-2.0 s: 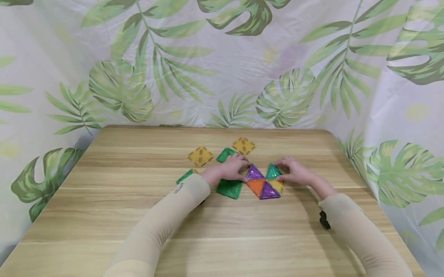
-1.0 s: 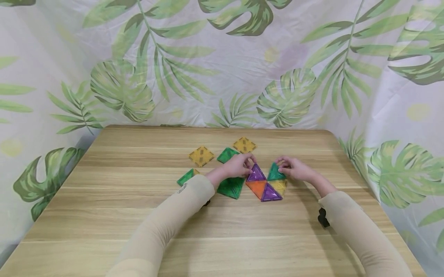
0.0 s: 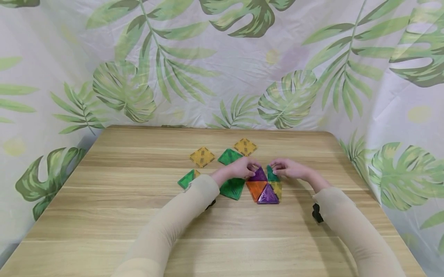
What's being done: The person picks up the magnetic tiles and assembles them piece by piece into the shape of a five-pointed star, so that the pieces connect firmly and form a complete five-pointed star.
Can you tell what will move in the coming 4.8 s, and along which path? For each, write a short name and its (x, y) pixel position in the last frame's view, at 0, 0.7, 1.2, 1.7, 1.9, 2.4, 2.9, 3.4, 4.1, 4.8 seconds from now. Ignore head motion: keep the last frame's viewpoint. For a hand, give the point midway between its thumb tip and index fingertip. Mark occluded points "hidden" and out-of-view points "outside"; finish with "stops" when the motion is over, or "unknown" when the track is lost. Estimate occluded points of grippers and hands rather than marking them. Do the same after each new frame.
multicolored five-triangle magnetic tile base: (266, 185) (265, 188) (264, 188) (256, 190) (251, 191) (243, 190) (238, 190) stops
green magnetic tile pair: (232, 188) (232, 188) (232, 187) (226, 187) (221, 184) (215, 181) (212, 167) (226, 168) (227, 170) (227, 175)
left hand: (249, 170) (247, 171) (225, 182) (218, 184) (214, 181) (209, 172) (205, 156) (221, 154) (215, 161) (214, 167)
right hand: (262, 169) (260, 172) (258, 180) (250, 183) (245, 183) (236, 182) (232, 179) (229, 158) (225, 160) (224, 168)

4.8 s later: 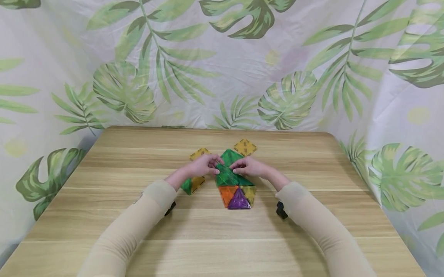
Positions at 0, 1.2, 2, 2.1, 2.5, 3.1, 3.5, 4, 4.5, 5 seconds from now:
green magnetic tile pair: (227, 176) (220, 186) stops
green magnetic tile pair: (231, 157) (232, 160) (241, 166) (241, 166) (242, 162) (234, 159) (234, 157) (231, 158) (231, 160) (233, 168)
left hand: (214, 167) (201, 182) (199, 185) (200, 186) (204, 168) (217, 154) (216, 154) (218, 154) (219, 157) (218, 164)
right hand: (223, 169) (225, 163) (231, 167) (231, 166) (232, 164) (224, 162) (223, 157) (226, 147) (227, 154) (229, 160)

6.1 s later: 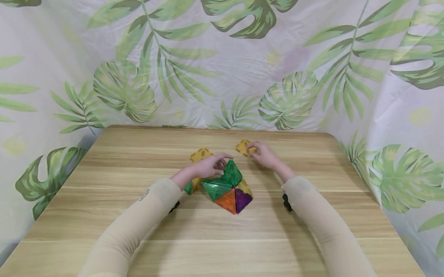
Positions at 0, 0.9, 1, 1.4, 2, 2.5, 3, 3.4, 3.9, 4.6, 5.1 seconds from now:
multicolored five-triangle magnetic tile base: (235, 198) (239, 193) (240, 194) (241, 193) (244, 193) stops
green magnetic tile pair: (216, 189) (217, 198) (217, 199) (221, 203) (226, 204) (229, 205) stops
green magnetic tile pair: (232, 173) (224, 177) (223, 179) (221, 182) (222, 184) stops
yellow magnetic tile pair: (245, 148) (253, 158) (253, 159) (254, 158) (254, 160) (255, 162) (249, 158) (239, 160) (236, 164) (232, 168) (232, 169)
left hand: (220, 165) (210, 169) (209, 169) (204, 174) (205, 176) (203, 181) (209, 160) (221, 150) (220, 156) (217, 161) (218, 164)
right hand: (240, 151) (248, 164) (249, 164) (245, 155) (245, 153) (248, 153) (243, 147) (233, 148) (229, 152) (225, 156) (224, 158)

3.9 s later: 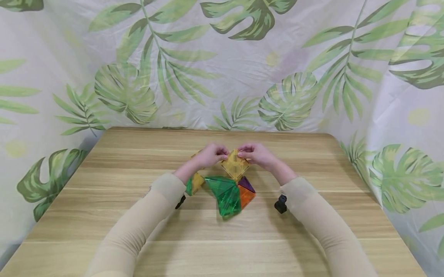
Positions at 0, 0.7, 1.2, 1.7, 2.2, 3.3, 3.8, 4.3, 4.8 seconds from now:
multicolored five-triangle magnetic tile base: (244, 192) (244, 192) (244, 192) (244, 192) (244, 192) (244, 186) (246, 183) (243, 179) (240, 178)
green magnetic tile pair: (230, 206) (230, 206) (230, 206) (230, 206) (230, 206) (244, 208) (251, 206) (254, 199) (255, 196)
green magnetic tile pair: (221, 187) (221, 187) (221, 187) (221, 187) (221, 187) (225, 196) (228, 198) (231, 198) (231, 199)
yellow magnetic tile pair: (235, 165) (231, 168) (232, 169) (231, 170) (231, 171) (226, 174) (225, 178) (221, 181) (219, 184)
green and yellow magnetic tile pair: (194, 184) (194, 184) (194, 184) (194, 184) (194, 184) (189, 182) (188, 181) (186, 181) (188, 169)
left hand: (220, 157) (217, 162) (218, 165) (216, 167) (198, 162) (182, 176) (180, 176) (178, 168) (182, 157)
right hand: (229, 153) (225, 157) (224, 159) (224, 160) (228, 165) (226, 186) (230, 183) (230, 182) (228, 179)

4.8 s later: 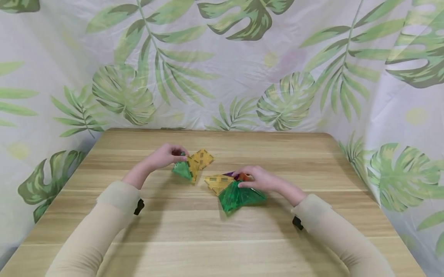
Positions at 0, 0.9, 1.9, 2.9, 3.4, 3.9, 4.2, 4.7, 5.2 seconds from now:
green magnetic tile pair: (254, 196) (253, 194) (253, 194) (253, 194) (253, 194) (253, 196) (252, 197) (255, 188) (252, 183)
green magnetic tile pair: (230, 199) (231, 199) (231, 199) (231, 199) (231, 199) (231, 200) (231, 200) (243, 198) (245, 200)
yellow magnetic tile pair: (218, 184) (217, 184) (217, 184) (217, 184) (217, 184) (217, 185) (217, 186) (222, 193) (223, 193)
green and yellow magnetic tile pair: (187, 169) (215, 157) (227, 165) (228, 167) (228, 167) (227, 166) (226, 167) (220, 174) (220, 175)
left hand: (181, 158) (209, 145) (215, 155) (217, 157) (201, 150) (192, 157) (192, 158) (196, 157) (188, 157)
right hand: (227, 180) (219, 151) (226, 158) (224, 162) (230, 161) (225, 179) stops

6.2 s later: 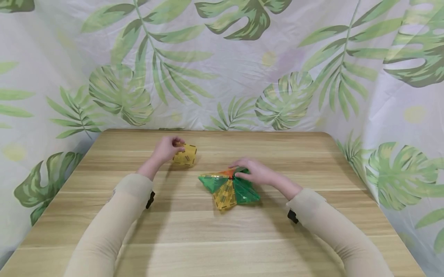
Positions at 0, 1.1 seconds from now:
yellow magnetic tile pair: (185, 155) (221, 155)
left hand: (178, 146) (210, 145)
right hand: (224, 170) (221, 148)

